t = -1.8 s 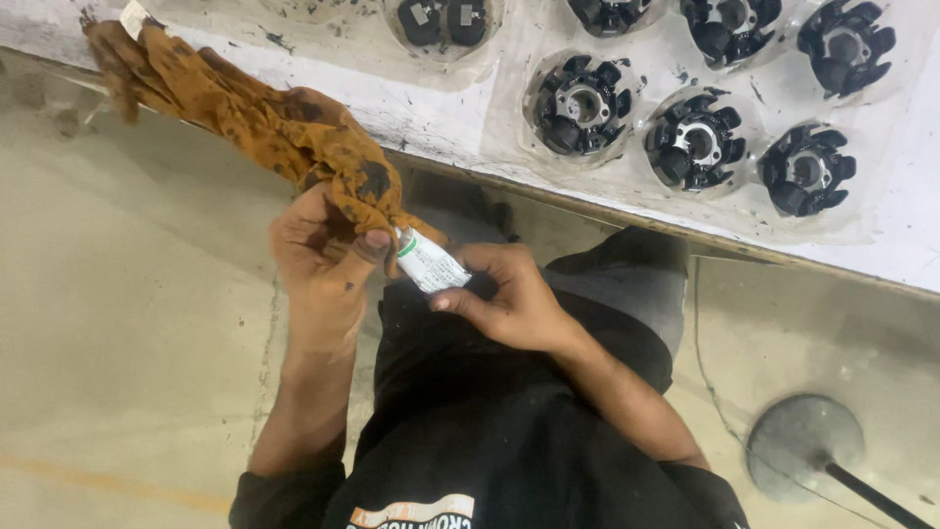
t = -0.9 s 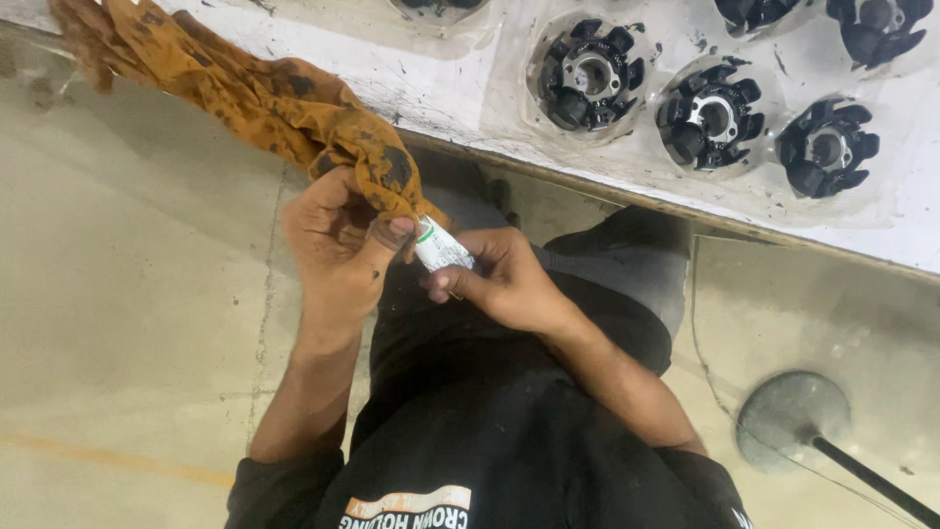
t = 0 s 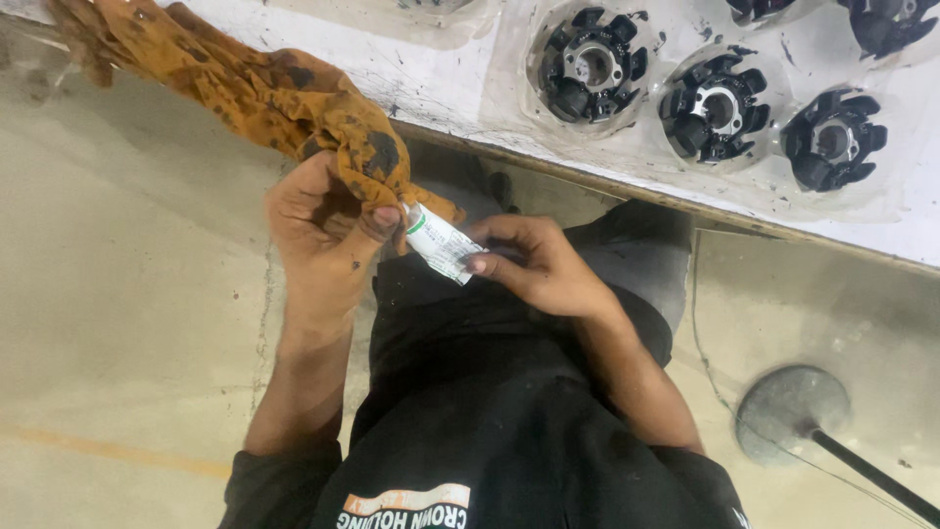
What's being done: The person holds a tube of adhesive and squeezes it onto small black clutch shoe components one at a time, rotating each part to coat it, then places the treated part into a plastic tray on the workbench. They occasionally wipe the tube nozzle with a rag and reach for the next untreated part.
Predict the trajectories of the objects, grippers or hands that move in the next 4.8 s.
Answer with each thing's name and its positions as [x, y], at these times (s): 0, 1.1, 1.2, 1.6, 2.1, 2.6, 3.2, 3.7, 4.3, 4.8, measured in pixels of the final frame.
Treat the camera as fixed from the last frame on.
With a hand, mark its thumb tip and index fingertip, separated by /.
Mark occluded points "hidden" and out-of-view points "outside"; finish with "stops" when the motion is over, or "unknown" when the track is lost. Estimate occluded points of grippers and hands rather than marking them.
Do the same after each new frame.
stained orange rag: [264, 100] [277, 113] [281, 114] [296, 121] [292, 125] [314, 144] [330, 150] [404, 193] [427, 203] [445, 208]
white and blue adhesive tube: [439, 244] [447, 258] [442, 257] [462, 264] [464, 264] [460, 277] [469, 275] [476, 283] [480, 291] [487, 295]
left hand: [399, 204]/[386, 190] [393, 215]/[392, 194] [396, 218]/[392, 197] [433, 221]/[423, 208] [437, 225]/[426, 211] [441, 251]/[425, 228] [440, 237]/[430, 222] [463, 264]/[448, 245] [467, 268]/[449, 249] [484, 277]/[463, 261]
right hand: [469, 265]/[458, 248] [483, 273]/[480, 284] [481, 271]/[480, 284] [483, 265]/[488, 288] [481, 264]/[467, 284] [472, 319]/[453, 318] [474, 320]/[462, 306] [484, 315]/[466, 304] [479, 322]/[463, 323] [498, 308]/[469, 320]

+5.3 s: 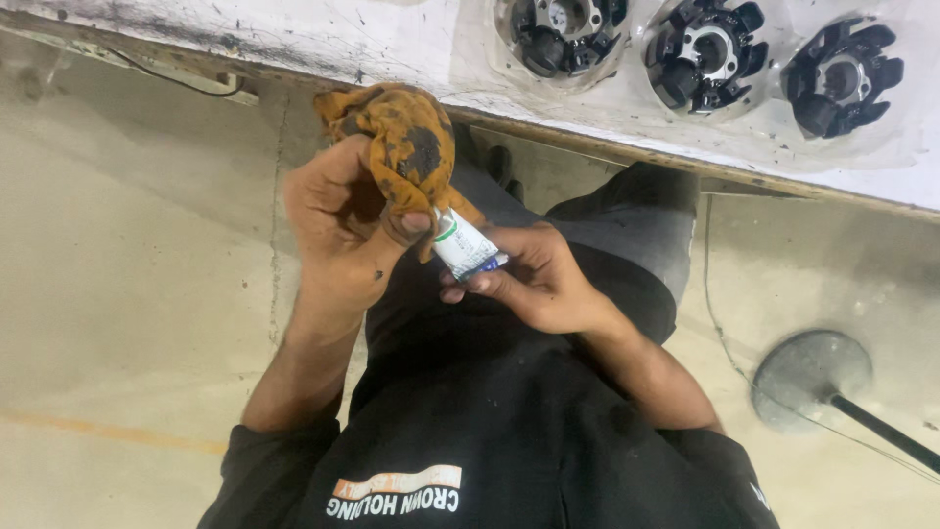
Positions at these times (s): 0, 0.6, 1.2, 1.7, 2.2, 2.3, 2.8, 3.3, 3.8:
stained orange rag: [402, 147] [409, 146] [405, 130] [391, 106] [358, 123] [347, 128] [289, 111] [315, 102] [264, 74]
white and blue adhesive tube: [464, 244] [467, 239] [465, 228] [475, 224] [454, 212] [453, 207] [452, 193] [435, 205] [453, 176]
left hand: [428, 209]/[415, 190] [391, 174]/[411, 140] [389, 193]/[401, 139] [410, 207]/[399, 171] [401, 192]/[381, 168] [397, 191]/[373, 161] [378, 182]/[364, 153] [369, 165]/[370, 158] [331, 170]/[334, 168]
right hand: [474, 279]/[450, 262] [495, 290]/[490, 302] [487, 284]/[492, 262] [542, 229]/[510, 200] [488, 222]/[482, 184] [489, 219]/[485, 175] [482, 216]/[502, 193] [473, 233]/[471, 231] [482, 182]/[479, 156]

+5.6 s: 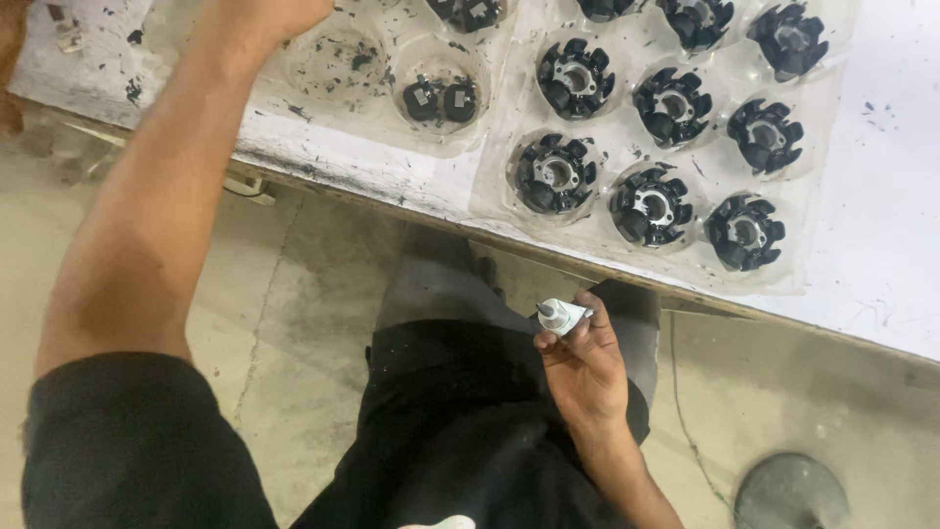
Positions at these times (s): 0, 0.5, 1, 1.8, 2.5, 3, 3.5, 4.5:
white and blue adhesive tube: [560, 316] [567, 322] [603, 312] [639, 375] [633, 384] [625, 383] [635, 379] [683, 381]
small black clutch shoe: hidden hidden outside [548, 305] [554, 311] [549, 307] [569, 332] [525, 244]
right hand: [583, 323]/[580, 299] [594, 336]/[580, 313] [620, 332]/[630, 312] [659, 393]/[689, 404] [636, 402]/[677, 416] [625, 416]/[668, 418] [649, 397]/[686, 416] [698, 401]/[734, 413]

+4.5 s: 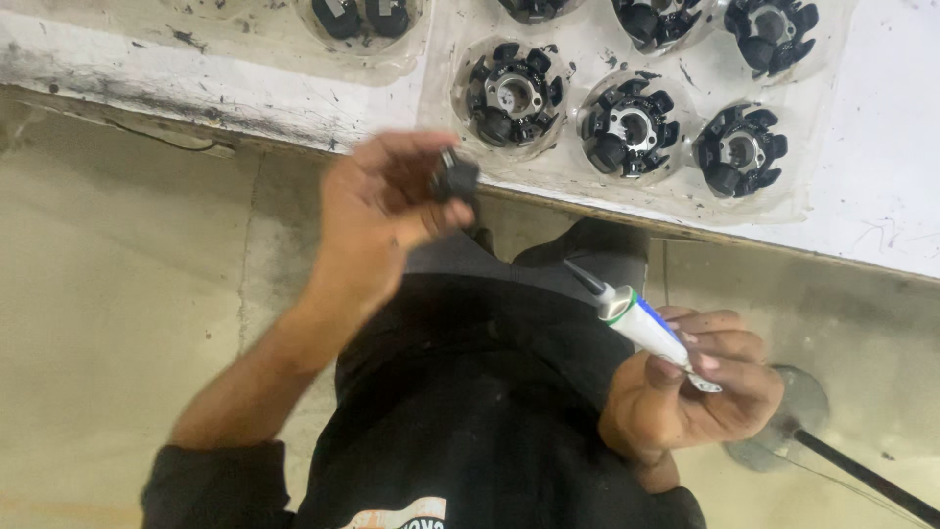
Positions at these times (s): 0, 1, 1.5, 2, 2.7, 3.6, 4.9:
white and blue adhesive tube: [646, 328] [659, 296] [677, 277] [668, 256] [600, 313] [608, 314] [640, 307]
small black clutch shoe: hidden hidden hidden outside [497, 220] [515, 229] [557, 258]
right hand: [663, 352]/[705, 361] [683, 323]/[723, 337] [711, 302]/[738, 298] [690, 279]/[699, 252] [614, 318]/[658, 348] [623, 329]/[661, 350] [656, 313]/[695, 345]

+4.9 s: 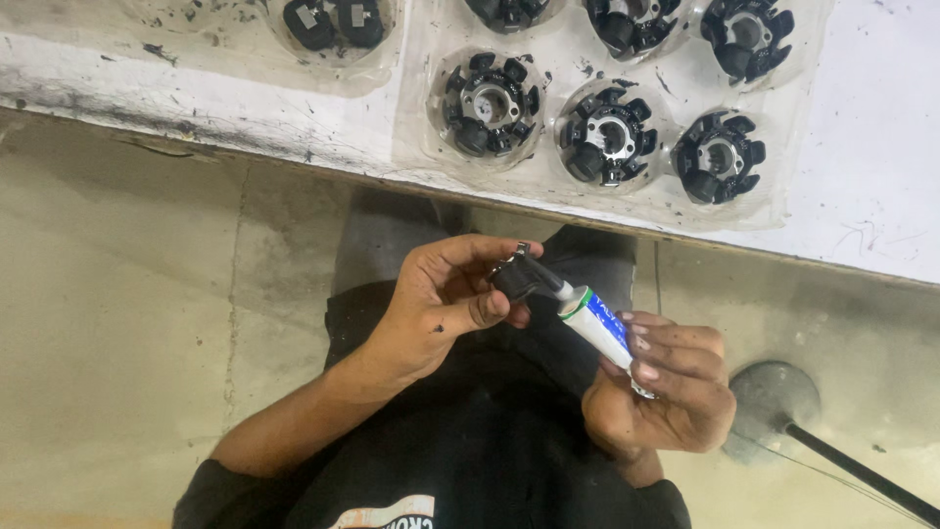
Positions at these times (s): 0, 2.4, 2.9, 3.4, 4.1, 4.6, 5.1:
white and blue adhesive tube: [599, 326] [605, 290] [591, 306] [580, 277] [531, 309] [533, 332] [540, 334]
small black clutch shoe: hidden hidden hidden outside [397, 224] [426, 260] [439, 259]
right hand: [615, 333]/[653, 366] [628, 313]/[671, 318] [616, 328]/[659, 331] [603, 296]/[640, 284] [559, 319]/[607, 351] [551, 348]/[601, 385] [547, 383]/[604, 391]

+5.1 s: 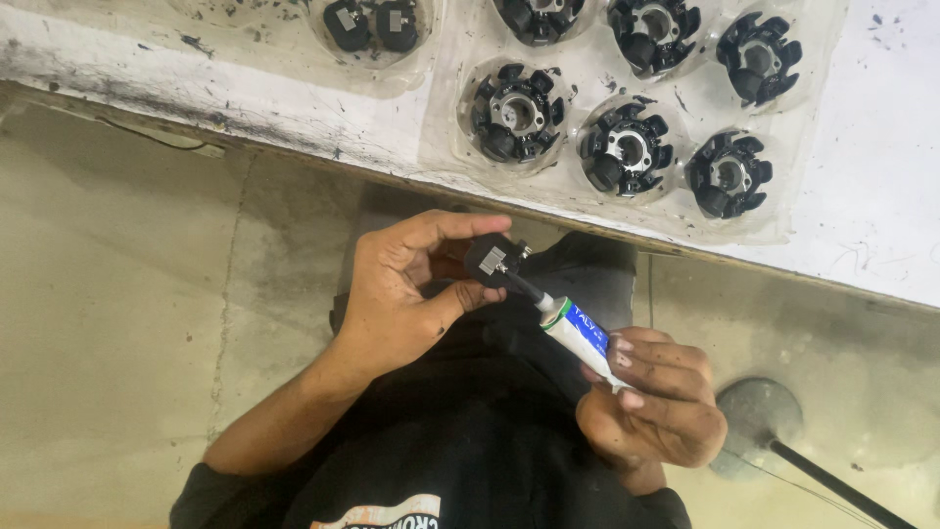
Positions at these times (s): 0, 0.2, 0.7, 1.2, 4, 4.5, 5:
white and blue adhesive tube: [579, 335] [581, 334] [601, 337] [605, 325] [607, 269] [587, 268] [582, 270]
small black clutch shoe: [492, 260] [492, 257] [513, 265] [529, 277] hidden hidden hidden
left hand: [490, 287]/[504, 226] [492, 286]/[504, 222] [521, 298]/[529, 236] [518, 298]/[537, 252] unknown
right hand: [585, 380]/[640, 389] [586, 380]/[642, 390] [623, 366]/[674, 394] [622, 342]/[671, 381] [634, 286]/[660, 275] [614, 287]/[636, 276] [598, 292]/[623, 264]

